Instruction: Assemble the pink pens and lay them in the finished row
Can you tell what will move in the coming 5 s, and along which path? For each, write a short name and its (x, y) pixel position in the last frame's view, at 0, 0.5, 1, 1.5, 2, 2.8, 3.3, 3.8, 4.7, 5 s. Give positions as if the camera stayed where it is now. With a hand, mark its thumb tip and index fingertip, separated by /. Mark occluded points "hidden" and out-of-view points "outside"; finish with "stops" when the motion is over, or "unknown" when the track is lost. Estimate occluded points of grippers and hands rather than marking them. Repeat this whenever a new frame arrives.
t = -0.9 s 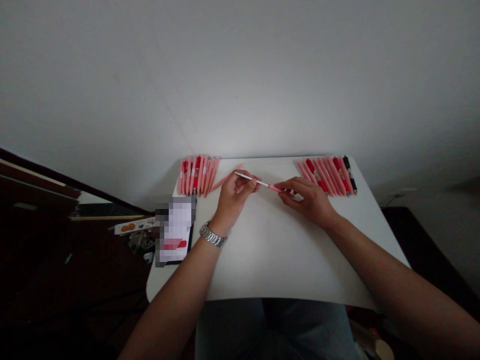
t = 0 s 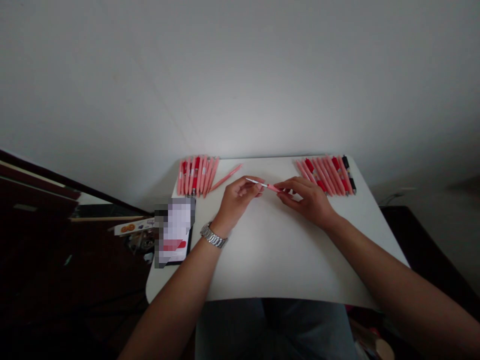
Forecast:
white ink refill: (263, 184) (264, 184) (265, 185) (265, 185) (265, 185) (271, 178) stops
left hand: (262, 186)/(264, 183) (260, 184)/(263, 181) (262, 187)/(259, 185) (263, 187)/(261, 186) (264, 187)/(261, 185) (244, 179)/(245, 179) (238, 184)/(239, 183) (241, 185)/(240, 186) (239, 179)/(240, 179) (248, 179)/(246, 180)

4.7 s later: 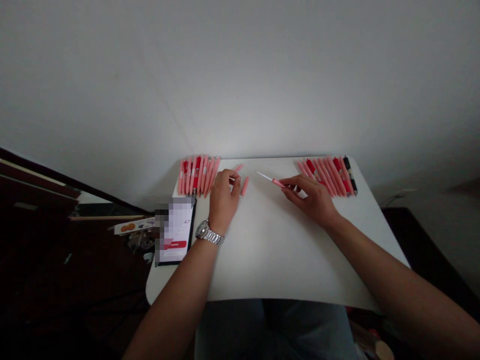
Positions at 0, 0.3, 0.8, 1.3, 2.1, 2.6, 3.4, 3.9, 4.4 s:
small metal spring: hidden (247, 177) (247, 174) (247, 173) (253, 179) (256, 180) (257, 178) (260, 175) (259, 174)
left hand: (239, 179)/(240, 178) (248, 179)/(246, 180) (248, 177)/(248, 176) (247, 175)/(248, 175) (252, 178)/(253, 178) (255, 182)/(254, 176) (242, 174)/(244, 174) (246, 183)/(246, 181) (248, 188)/(249, 185)

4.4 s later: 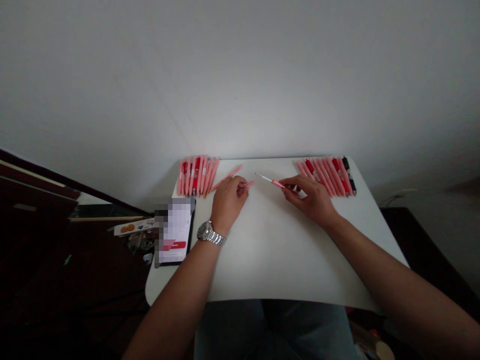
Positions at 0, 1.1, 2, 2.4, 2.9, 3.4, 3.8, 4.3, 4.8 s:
pink pen tip section: (246, 185) (244, 177) (242, 175) (243, 175) (252, 178) (257, 182) stops
left hand: (248, 188)/(249, 185) (246, 177)/(246, 174) (245, 175)/(241, 173) (246, 174)/(242, 174) (254, 180)/(250, 179) (258, 184)/(256, 182) stops

